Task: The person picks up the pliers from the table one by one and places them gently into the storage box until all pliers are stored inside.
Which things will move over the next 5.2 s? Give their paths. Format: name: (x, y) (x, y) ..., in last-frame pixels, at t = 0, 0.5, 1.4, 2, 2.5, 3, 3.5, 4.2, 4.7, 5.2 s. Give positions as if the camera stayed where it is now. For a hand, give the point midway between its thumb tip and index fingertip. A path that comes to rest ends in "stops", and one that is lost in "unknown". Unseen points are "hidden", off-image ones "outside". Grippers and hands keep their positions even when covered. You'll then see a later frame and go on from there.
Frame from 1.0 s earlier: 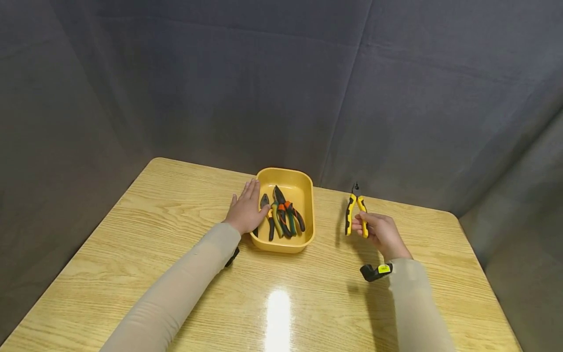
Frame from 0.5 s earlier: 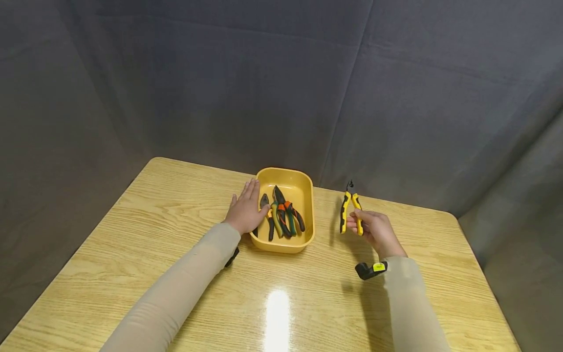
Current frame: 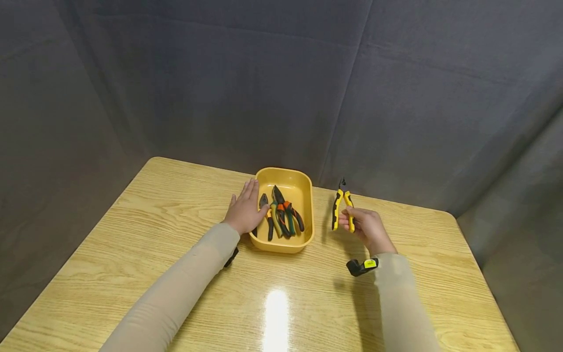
yellow and black pliers: (342, 202) (334, 199) (320, 197) (309, 198) (303, 196) (300, 195) (295, 196) (295, 199) (293, 202) (292, 204)
right hand: (341, 208) (333, 205) (320, 203) (311, 203) (304, 203) (301, 201) (297, 203) stops

